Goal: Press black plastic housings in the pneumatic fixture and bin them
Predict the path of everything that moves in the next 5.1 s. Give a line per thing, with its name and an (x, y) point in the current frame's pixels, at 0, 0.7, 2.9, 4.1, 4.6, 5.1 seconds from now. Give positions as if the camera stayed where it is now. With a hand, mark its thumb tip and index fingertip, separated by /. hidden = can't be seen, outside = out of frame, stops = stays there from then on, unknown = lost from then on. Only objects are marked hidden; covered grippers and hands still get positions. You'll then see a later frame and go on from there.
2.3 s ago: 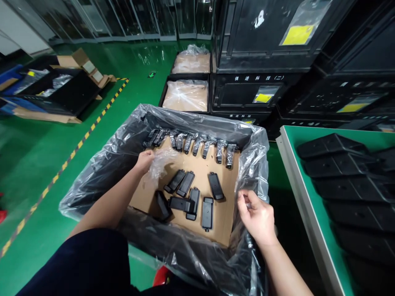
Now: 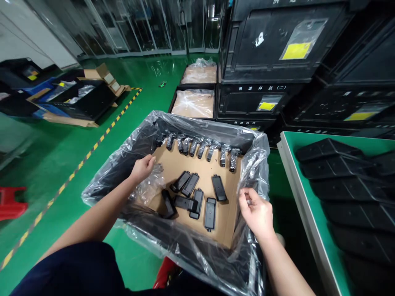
bunch of clear plastic wrap: (148, 186) hidden (164, 168) (182, 154) (180, 160) hidden
black plastic housing: (170, 141) hidden (175, 172) (176, 169) (176, 169) hidden

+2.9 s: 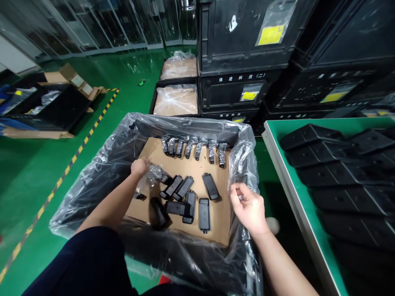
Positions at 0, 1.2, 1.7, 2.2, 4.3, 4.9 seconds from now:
bunch of clear plastic wrap: (152, 174) (169, 156) (167, 163) hidden (153, 159) (182, 155)
black plastic housing: (165, 146) (165, 146) (165, 146) (165, 146) (150, 171) (157, 162)
black plastic housing: (172, 146) (173, 144) (173, 152) hidden (160, 178) hidden
black plastic housing: (180, 147) (180, 147) (180, 147) (180, 147) (180, 147) (189, 145)
left hand: (152, 161)/(147, 161) (174, 141)/(170, 142) (176, 148)/(172, 148) unknown

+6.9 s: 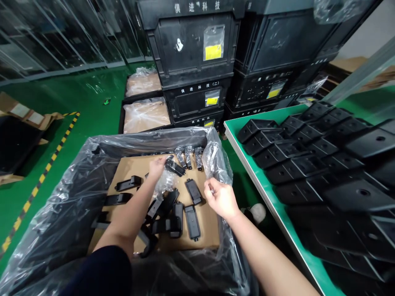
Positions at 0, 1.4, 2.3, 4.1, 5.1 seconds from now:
bunch of clear plastic wrap: (165, 183) (180, 169) (185, 172) hidden outside
black plastic housing: (181, 158) (186, 166) hidden hidden hidden
black plastic housing: (188, 158) (188, 158) (196, 165) hidden hidden
left hand: (164, 156)/(164, 160) (184, 153)/(181, 153) (197, 154)/(194, 155) unknown
right hand: (208, 185)/(206, 189) (208, 184)/(207, 189) (208, 184)/(206, 188) (208, 185)/(205, 187) outside

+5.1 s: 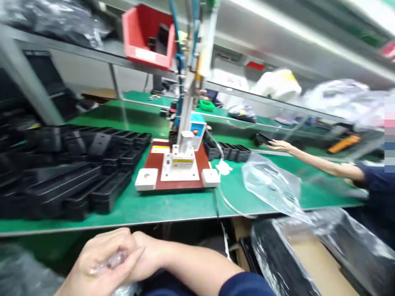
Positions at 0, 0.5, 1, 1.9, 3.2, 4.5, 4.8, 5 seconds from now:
bunch of clear plastic wrap: (114, 270) (196, 255) (198, 250) (202, 241) (192, 261) (198, 262) (192, 269) (190, 267)
right hand: (93, 288)/(110, 276) (188, 251)/(191, 252) (243, 216)/(232, 217) (228, 211)/(226, 213) (212, 224)/(212, 225) (199, 241)/(205, 250) (195, 249)/(206, 254) (190, 250)/(204, 255)

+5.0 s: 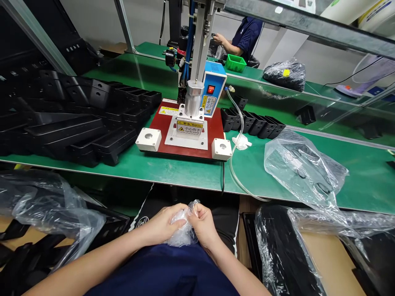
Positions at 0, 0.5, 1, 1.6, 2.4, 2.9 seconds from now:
bunch of clear plastic wrap: (183, 225) (182, 216) (186, 215) (185, 204) (184, 198) (184, 199)
left hand: (185, 222)/(191, 214) (186, 203)/(183, 199) (184, 210)/(180, 204) (186, 202)/(180, 198) (181, 204)/(174, 204) (180, 208)/(179, 205)
right hand: (184, 212)/(198, 219) (183, 223)/(188, 216) (188, 209)/(198, 213) (184, 213)/(186, 212) (177, 210)/(185, 214) (184, 207)/(193, 211)

